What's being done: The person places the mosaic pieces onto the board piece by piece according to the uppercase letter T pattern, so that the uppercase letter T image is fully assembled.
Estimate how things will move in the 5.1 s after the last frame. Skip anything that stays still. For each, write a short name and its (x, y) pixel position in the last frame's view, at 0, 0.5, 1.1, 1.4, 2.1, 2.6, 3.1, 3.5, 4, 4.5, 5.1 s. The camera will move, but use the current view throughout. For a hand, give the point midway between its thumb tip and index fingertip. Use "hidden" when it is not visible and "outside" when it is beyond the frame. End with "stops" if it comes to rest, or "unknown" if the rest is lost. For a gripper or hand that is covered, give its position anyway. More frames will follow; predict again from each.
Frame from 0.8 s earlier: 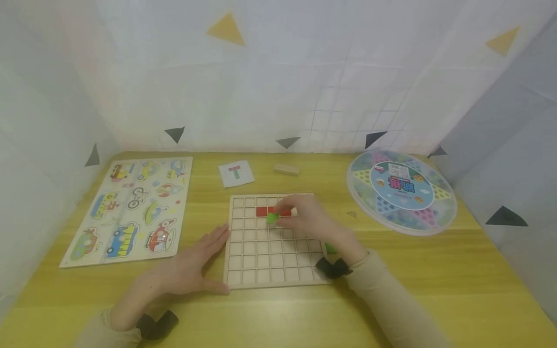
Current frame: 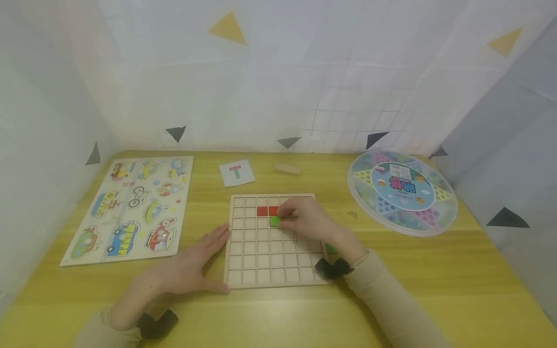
right hand: (282, 222) (282, 221) (283, 222) (283, 219) (335, 218) (342, 228) (339, 235) stops

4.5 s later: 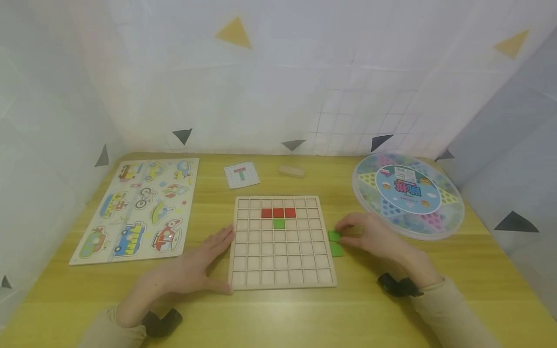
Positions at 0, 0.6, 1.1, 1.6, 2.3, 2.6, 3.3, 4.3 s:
green square mosaic tile: (333, 236) (335, 236) (335, 235) (337, 229) (309, 223) (293, 224) (282, 228) (280, 234)
right hand: (343, 236) (343, 235) (343, 235) (347, 230) (318, 224) (303, 224) (290, 228) (288, 235)

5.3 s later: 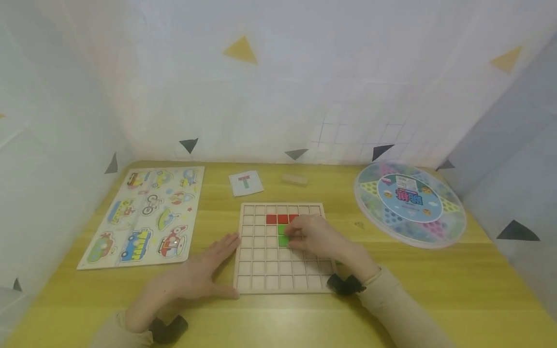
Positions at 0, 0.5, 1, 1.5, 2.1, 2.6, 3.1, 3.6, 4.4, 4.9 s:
green square mosaic tile: (339, 257) (339, 257) (339, 257) (339, 257) (339, 257) (339, 257) (339, 256) (339, 252) (339, 250) (338, 246)
right hand: (291, 241) (291, 240) (301, 234) (343, 232) (353, 241) (346, 253) (346, 255) (346, 252) (347, 251) (345, 247)

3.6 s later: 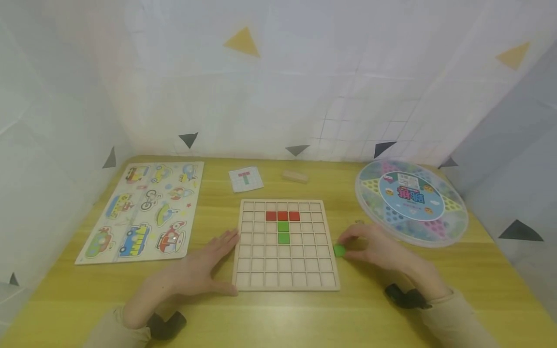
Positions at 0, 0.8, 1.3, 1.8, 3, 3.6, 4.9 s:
green square mosaic tile: (339, 250) (339, 248) (338, 245) (309, 242) (283, 248) stops
right hand: (347, 250) (347, 249) (346, 246) (318, 244) (290, 249) (290, 246) (290, 251)

